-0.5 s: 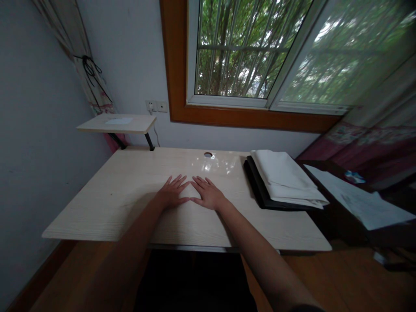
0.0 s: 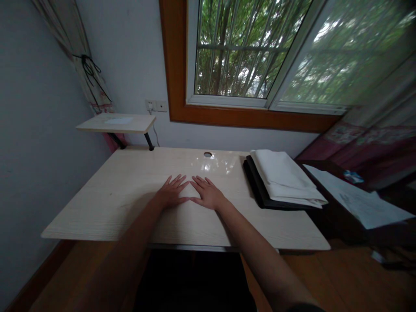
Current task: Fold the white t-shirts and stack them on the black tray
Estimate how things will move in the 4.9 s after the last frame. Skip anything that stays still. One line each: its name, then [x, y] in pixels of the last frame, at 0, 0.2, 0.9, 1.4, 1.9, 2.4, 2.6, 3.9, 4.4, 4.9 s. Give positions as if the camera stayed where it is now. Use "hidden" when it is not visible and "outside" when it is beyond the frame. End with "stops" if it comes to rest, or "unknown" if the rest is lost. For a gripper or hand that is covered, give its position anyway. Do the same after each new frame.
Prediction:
small white cloth: [280, 168] [280, 168] [280, 168] [280, 168] [280, 168] [280, 168] [279, 166] [197, 188] [195, 188] [191, 186]

